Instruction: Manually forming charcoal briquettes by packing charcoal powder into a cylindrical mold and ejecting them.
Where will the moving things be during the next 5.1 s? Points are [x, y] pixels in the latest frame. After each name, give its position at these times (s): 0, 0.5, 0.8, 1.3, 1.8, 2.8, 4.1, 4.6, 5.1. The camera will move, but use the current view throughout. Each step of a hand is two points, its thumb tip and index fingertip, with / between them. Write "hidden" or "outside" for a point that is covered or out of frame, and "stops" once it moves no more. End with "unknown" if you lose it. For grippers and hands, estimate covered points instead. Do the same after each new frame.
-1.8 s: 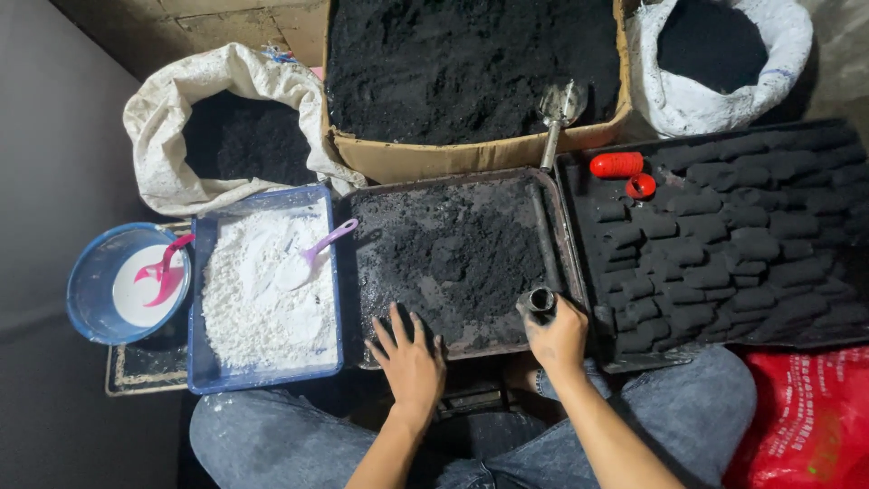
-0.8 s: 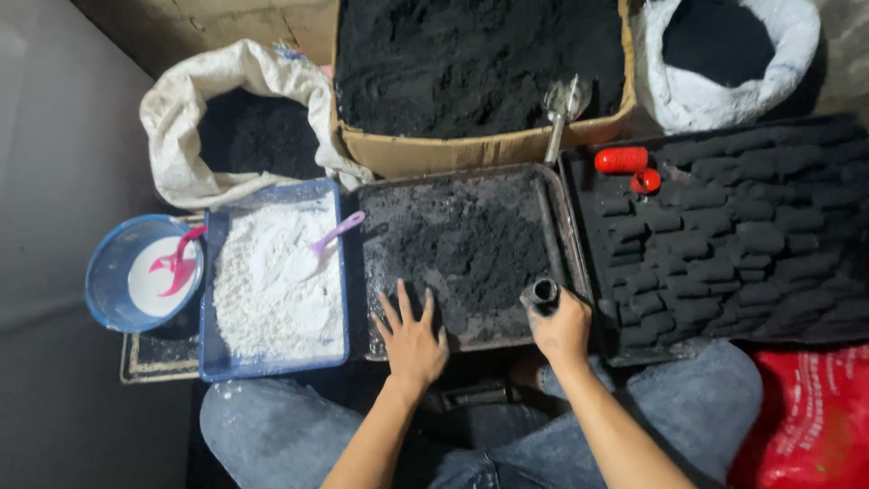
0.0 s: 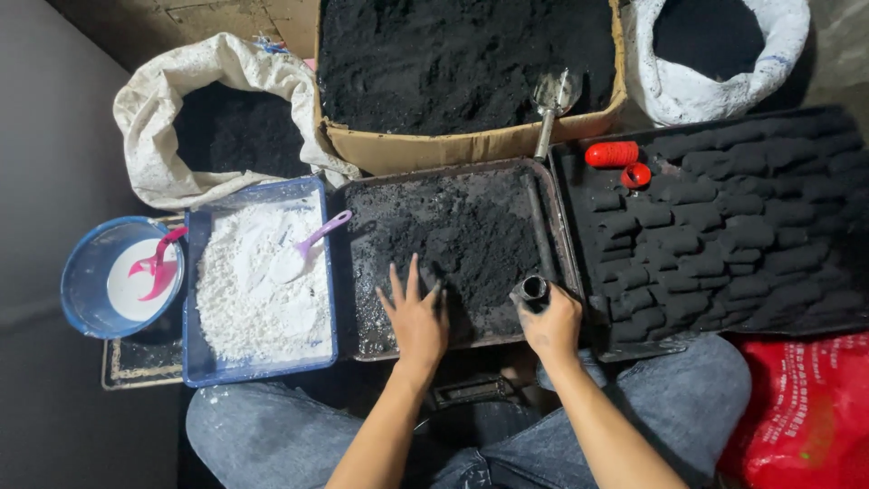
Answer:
dark cylindrical tube mold: [534, 291] [534, 291] [531, 290] [531, 293] [532, 292] [531, 292] [467, 285] [432, 287] [431, 284]
left hand: [444, 298]/[439, 287] [445, 326]/[411, 309] [463, 334]/[419, 313] [458, 331]/[423, 300] [473, 316]/[442, 285] [444, 315]/[418, 300] [447, 336]/[401, 290] [451, 299]/[421, 266] [454, 270]/[443, 276]
right hand: [519, 299]/[531, 291] [518, 298]/[530, 292] [517, 296]/[528, 291] [510, 295]/[527, 287] [520, 297]/[529, 292] [520, 295]/[529, 290] [446, 296]/[456, 279] [440, 279]/[434, 273] [509, 279]/[517, 267]

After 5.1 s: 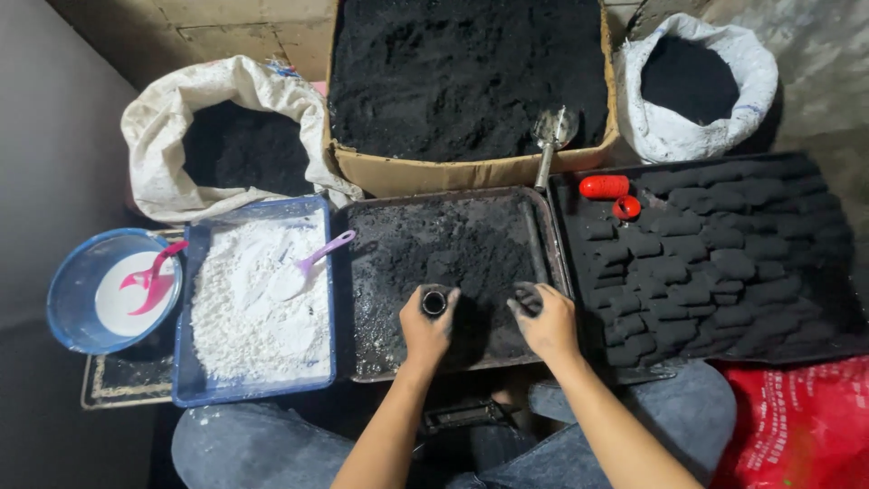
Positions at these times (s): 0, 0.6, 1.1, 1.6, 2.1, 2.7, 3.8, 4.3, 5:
right hand: [509, 301]/[516, 290] [452, 277]/[448, 254] [460, 273]/[458, 263] [469, 261]/[470, 245] [445, 309]/[439, 291] [460, 272]/[458, 264] [458, 270]/[448, 256] [460, 256]/[456, 247] [440, 301]/[431, 287]

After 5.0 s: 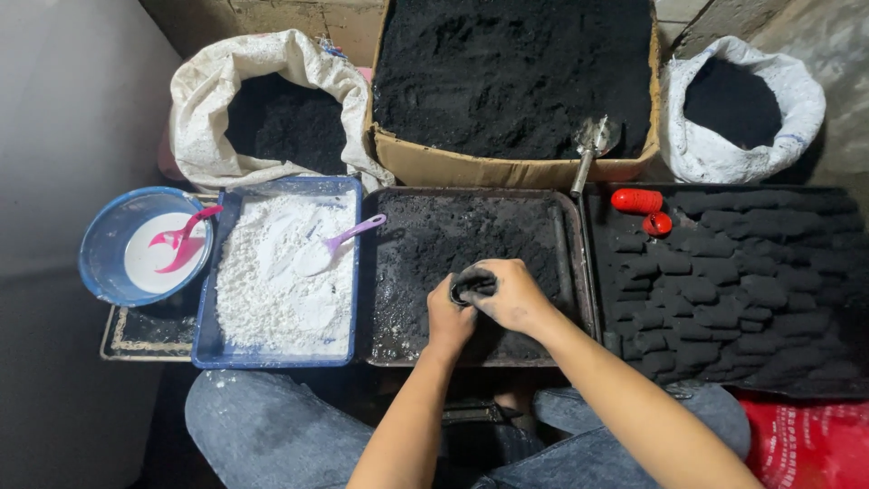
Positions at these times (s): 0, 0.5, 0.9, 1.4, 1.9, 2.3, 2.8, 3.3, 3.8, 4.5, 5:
right hand: [466, 296]/[458, 281] [505, 266]/[506, 248] [496, 277]/[493, 256] [500, 264]/[500, 254] [471, 303]/[463, 288] [472, 305]/[459, 290] [524, 264]/[525, 248] [505, 303]/[503, 272] [507, 308]/[494, 285] [500, 293]/[495, 281] [501, 297]/[494, 287]

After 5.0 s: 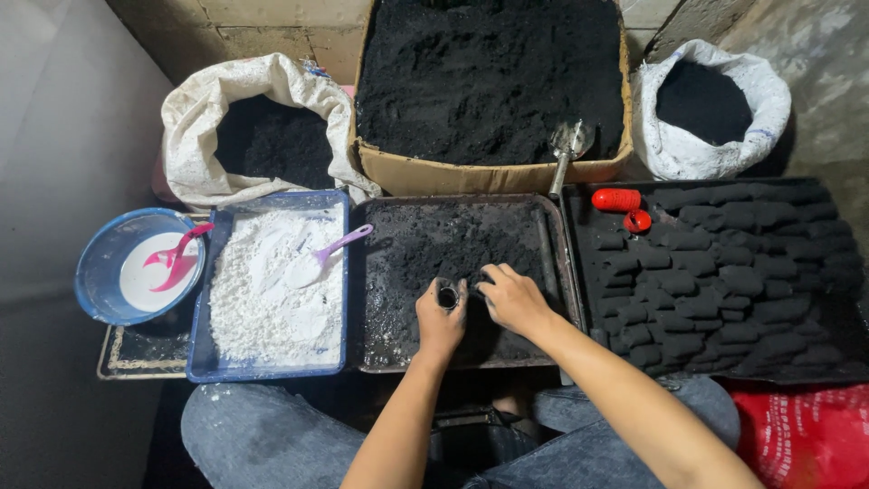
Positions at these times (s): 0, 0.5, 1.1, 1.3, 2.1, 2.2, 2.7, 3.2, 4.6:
right hand: [489, 297]/[482, 288] [491, 300]/[479, 285] [486, 276]/[488, 262] [492, 269]/[494, 255] [472, 280]/[468, 268] [489, 272]/[487, 263] [495, 303]/[487, 284] [501, 291]/[499, 278] [468, 311]/[454, 298]

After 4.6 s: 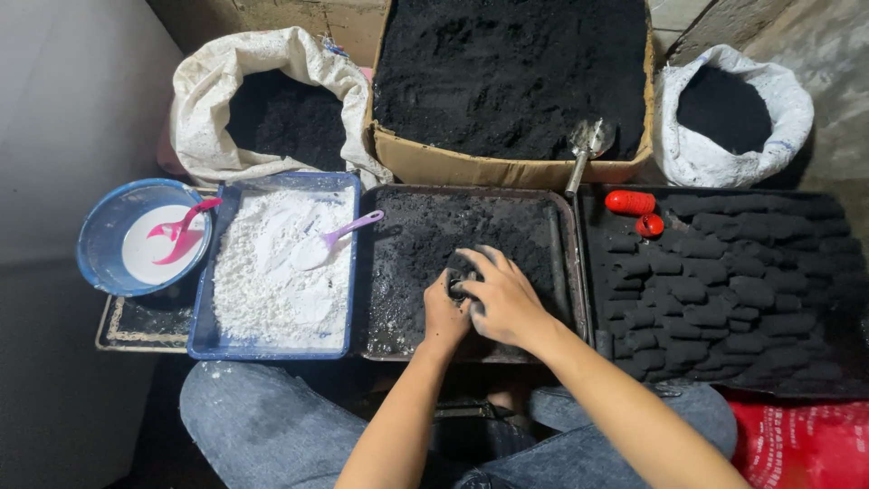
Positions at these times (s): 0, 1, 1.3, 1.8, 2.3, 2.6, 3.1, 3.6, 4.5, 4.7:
right hand: [477, 305]/[464, 291] [471, 317]/[461, 299] [477, 318]/[464, 300] [515, 281]/[518, 256] [505, 282]/[507, 260] [495, 285]/[489, 264] [496, 281]/[496, 266] [482, 278]/[488, 248] [485, 264]/[485, 250] [466, 280]/[464, 262]

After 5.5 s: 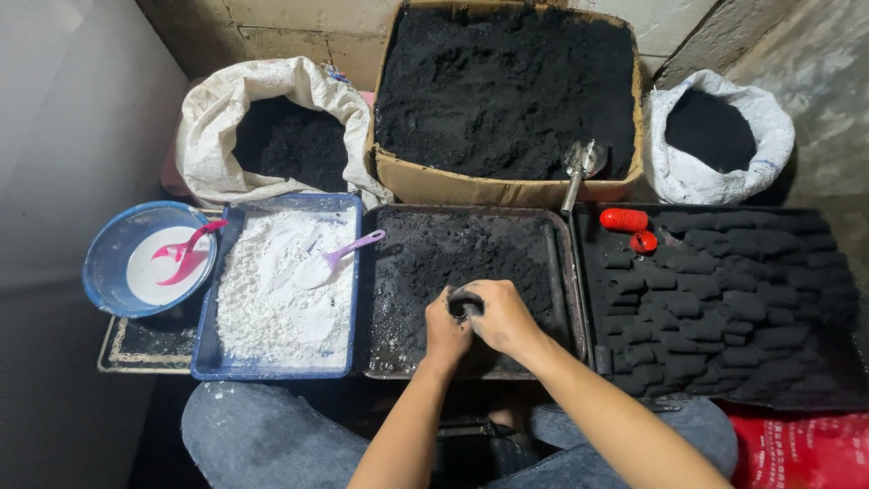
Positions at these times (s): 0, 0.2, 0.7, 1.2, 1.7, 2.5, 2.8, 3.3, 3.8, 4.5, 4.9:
left hand: [468, 305]/[465, 309] [472, 301]/[465, 307] [483, 291]/[472, 305] [473, 293]/[469, 310] [469, 294]/[466, 311] [469, 294]/[467, 310] [471, 294]/[469, 309] [469, 302]/[466, 311] [471, 302]/[467, 309] [470, 295]/[468, 309] [472, 295]/[469, 308]
right hand: [466, 310]/[455, 298] [478, 300]/[469, 285] [517, 280]/[517, 269] [502, 307]/[500, 285] [500, 304]/[499, 282] [506, 292]/[505, 284] [511, 285]/[511, 273] [473, 308]/[471, 289] [484, 311]/[475, 300] [517, 317]/[522, 288] [516, 303]/[515, 294]

